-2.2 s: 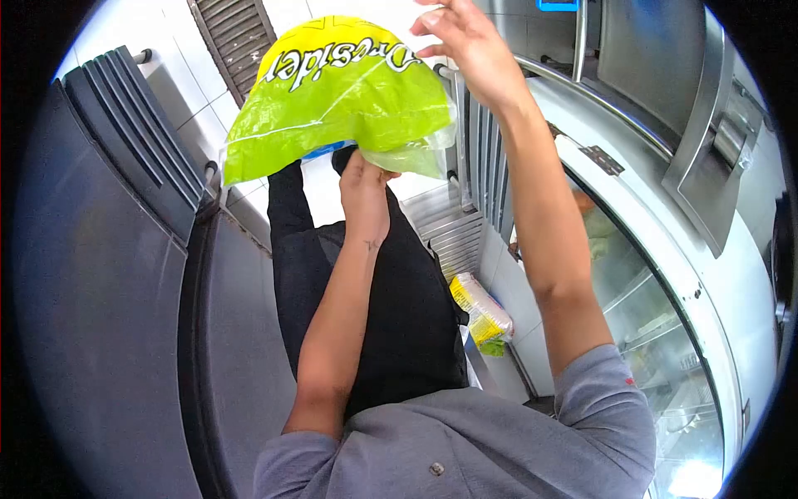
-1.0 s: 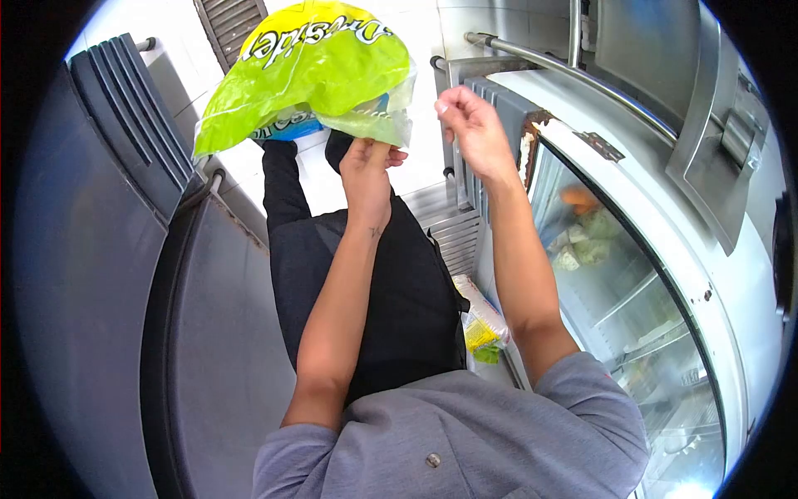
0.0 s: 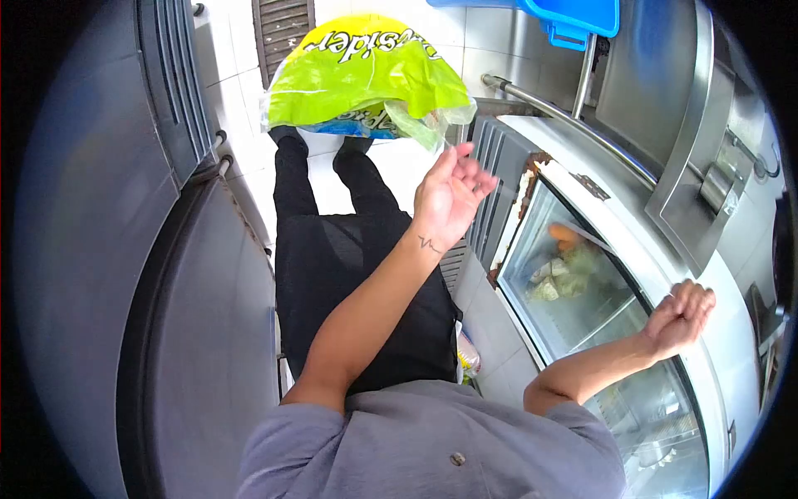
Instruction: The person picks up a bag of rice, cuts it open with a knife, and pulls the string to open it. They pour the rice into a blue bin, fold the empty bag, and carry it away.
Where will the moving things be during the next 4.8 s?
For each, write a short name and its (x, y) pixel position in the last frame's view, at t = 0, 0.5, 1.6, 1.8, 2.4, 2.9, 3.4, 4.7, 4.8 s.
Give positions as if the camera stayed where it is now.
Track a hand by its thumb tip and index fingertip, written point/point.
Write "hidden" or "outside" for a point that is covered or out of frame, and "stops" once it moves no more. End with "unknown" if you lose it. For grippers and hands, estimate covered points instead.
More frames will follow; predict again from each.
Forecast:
white stitching string: (549, 225) (397, 215) (362, 135) (381, 120) (383, 131) (390, 192) (405, 209) hidden (658, 478)
left hand: (452, 152)/(470, 150) (405, 247)/(412, 252) (358, 138)/(364, 139) (383, 139)/(391, 140) (381, 158)/(388, 160) (413, 250)/(418, 250) (457, 377)/(466, 369) unknown
right hand: (699, 291)/(695, 293) (417, 54)/(399, 43) (387, 79)/(382, 73) (390, 72)/(390, 72) (383, 45)/(384, 55) (378, 24)/(378, 28) (380, 12)/(372, 8) (678, 496)/outside (650, 463)/(649, 466)

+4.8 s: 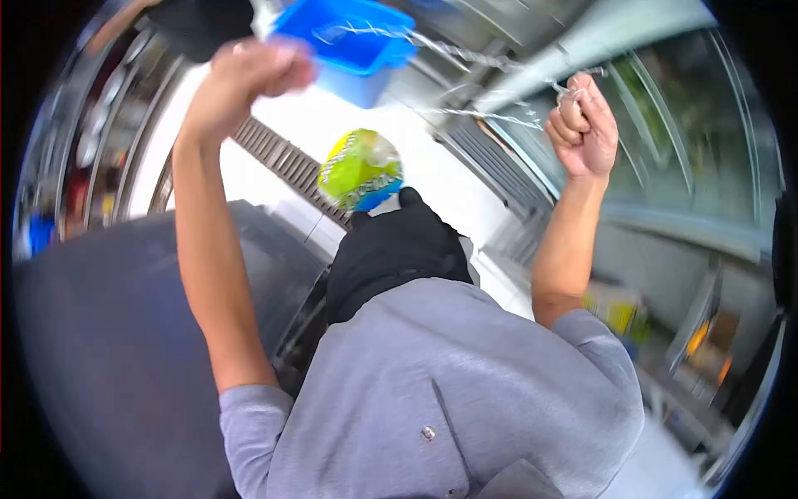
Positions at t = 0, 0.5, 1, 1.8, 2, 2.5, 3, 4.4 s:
yellow, green and blue rice sack: (362, 171) (362, 171) (362, 171) (362, 171) (358, 160) (360, 156) (341, 140) (324, 191)
white stitching string: (486, 85) (611, 274) hidden hidden hidden hidden hidden hidden
left hand: (289, 62)/(305, 68) (329, 179)/(328, 179) (326, 208)/(317, 208) (315, 208)/(290, 184) (351, 173)/(329, 148) (363, 149)/(358, 154) (313, 108)/(316, 115) (290, 140)/(295, 143)
right hand: (581, 94)/(573, 95) (644, 287)/(653, 289) (484, 218)/(476, 206) (400, 152)/(397, 117) (368, 161)/(365, 146) (344, 155)/(340, 144) (401, 147)/(402, 145) (397, 160)/(398, 171)

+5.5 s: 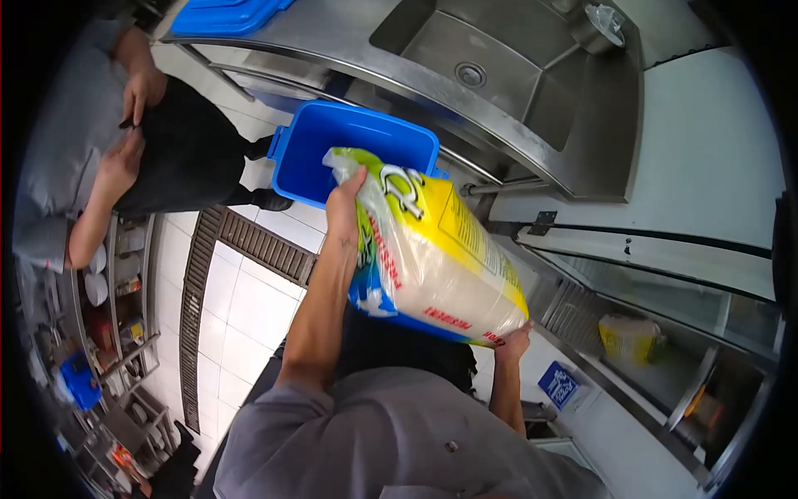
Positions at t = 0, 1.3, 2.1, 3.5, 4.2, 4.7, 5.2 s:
yellow, green and blue rice sack: (430, 256) (406, 208) (416, 216) (411, 195) (386, 170) (422, 185) (435, 223)
left hand: (362, 167)/(374, 169) (358, 151)/(366, 159) (369, 170)/(371, 176) (370, 178)/(368, 155) (268, 128)/(263, 137) (213, 90)/(217, 105) (198, 119)/(208, 127)
right hand: (530, 319)/(512, 315) (471, 234)/(457, 239) (461, 227)/(446, 236) (458, 235)/(459, 240) (475, 195)/(474, 205) (576, 200)/(566, 209) (608, 259)/(601, 262)

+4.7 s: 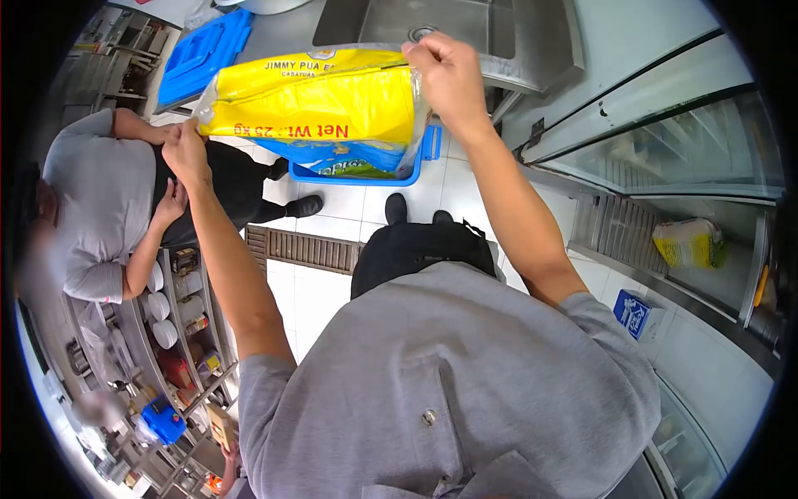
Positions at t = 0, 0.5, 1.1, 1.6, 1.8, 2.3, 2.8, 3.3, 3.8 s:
yellow, green and blue rice sack: (318, 110) (321, 124) (351, 140) (351, 134) (341, 130) (351, 189) (407, 185) (335, 273) (233, 371)
left hand: (191, 119)/(198, 125) (186, 133)/(194, 137) (240, 163)/(243, 149) (229, 126)/(231, 116) (192, 112)/(194, 105) (245, 79)/(241, 68) (268, 199)/(277, 201) (263, 294)/(265, 290) (207, 368)/(206, 360)
right hand: (406, 53)/(417, 66) (434, 67)/(448, 77) (457, 91)/(471, 104) (459, 53)/(474, 63) (469, 35)/(478, 44) (321, 112)/(323, 66) (697, 87)/(666, 55) (490, 168)/(500, 165) (206, 346)/(207, 333)

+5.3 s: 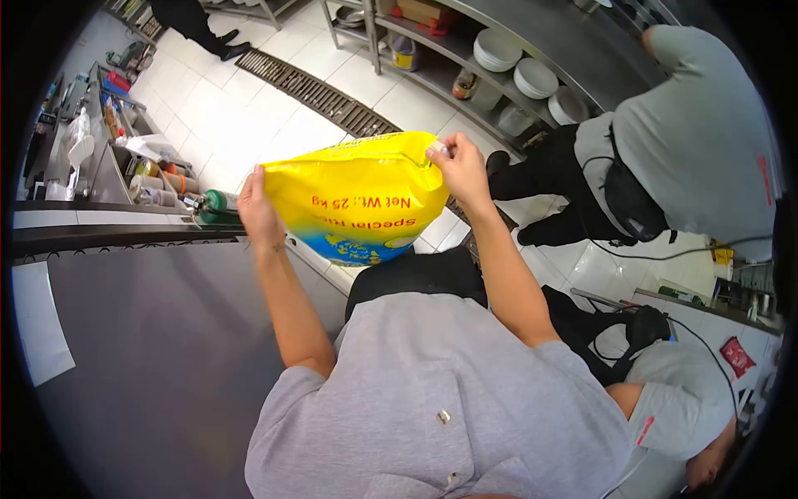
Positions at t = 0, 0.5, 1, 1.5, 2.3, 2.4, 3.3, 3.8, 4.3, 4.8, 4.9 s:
yellow, green and blue rice sack: (355, 200) (325, 112) (309, 27) (300, 50) (248, 75) (246, 80) outside outside (313, 20) (303, 35) (312, 44)
left hand: (258, 167)/(274, 169) (217, 115)/(231, 114) (212, 39)/(197, 37) (174, 42)/(179, 27) (91, 109)/(91, 104) (101, 101)/(102, 96) (223, 10)/(215, 0) outside (240, 118)/(258, 125) (232, 137)/(230, 134) (239, 141)/(238, 138)
right hand: (429, 153)/(437, 151) (397, 46)/(399, 45) (281, 9)/(285, 7) outside (399, 59)/(401, 59) (403, 63)/(405, 64) outside outside outside outside outside

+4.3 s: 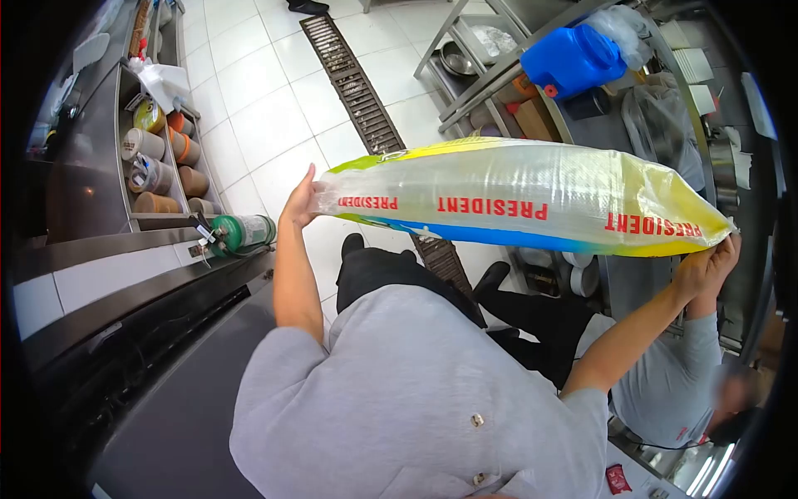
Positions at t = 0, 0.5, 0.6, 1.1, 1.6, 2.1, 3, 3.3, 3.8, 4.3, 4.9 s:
yellow, green and blue rice sack: (517, 197) (496, 208) (490, 212) (531, 190) (522, 59) (491, 77) (452, 62) (420, 69) (557, 178) (577, 193) (517, 158)
left hand: (318, 171)/(333, 188) (299, 193)/(297, 185) (302, 193)/(300, 187) (453, 174)/(445, 132) (402, 4)/outside outside (305, 79)/(309, 58) (290, 95)/(291, 85) (501, 109)/(568, 72) (672, 111)/(674, 111) unknown
right hand: (709, 230)/(717, 217) (685, 215)/(681, 207) (675, 211)/(671, 204) (621, 157)/(619, 152) (605, 202)/(620, 170) (548, 169)/(544, 144) (586, 17)/(551, 18) outside/(530, 17) (534, 106)/(540, 107) (562, 210)/(574, 202) (516, 212)/(511, 201)

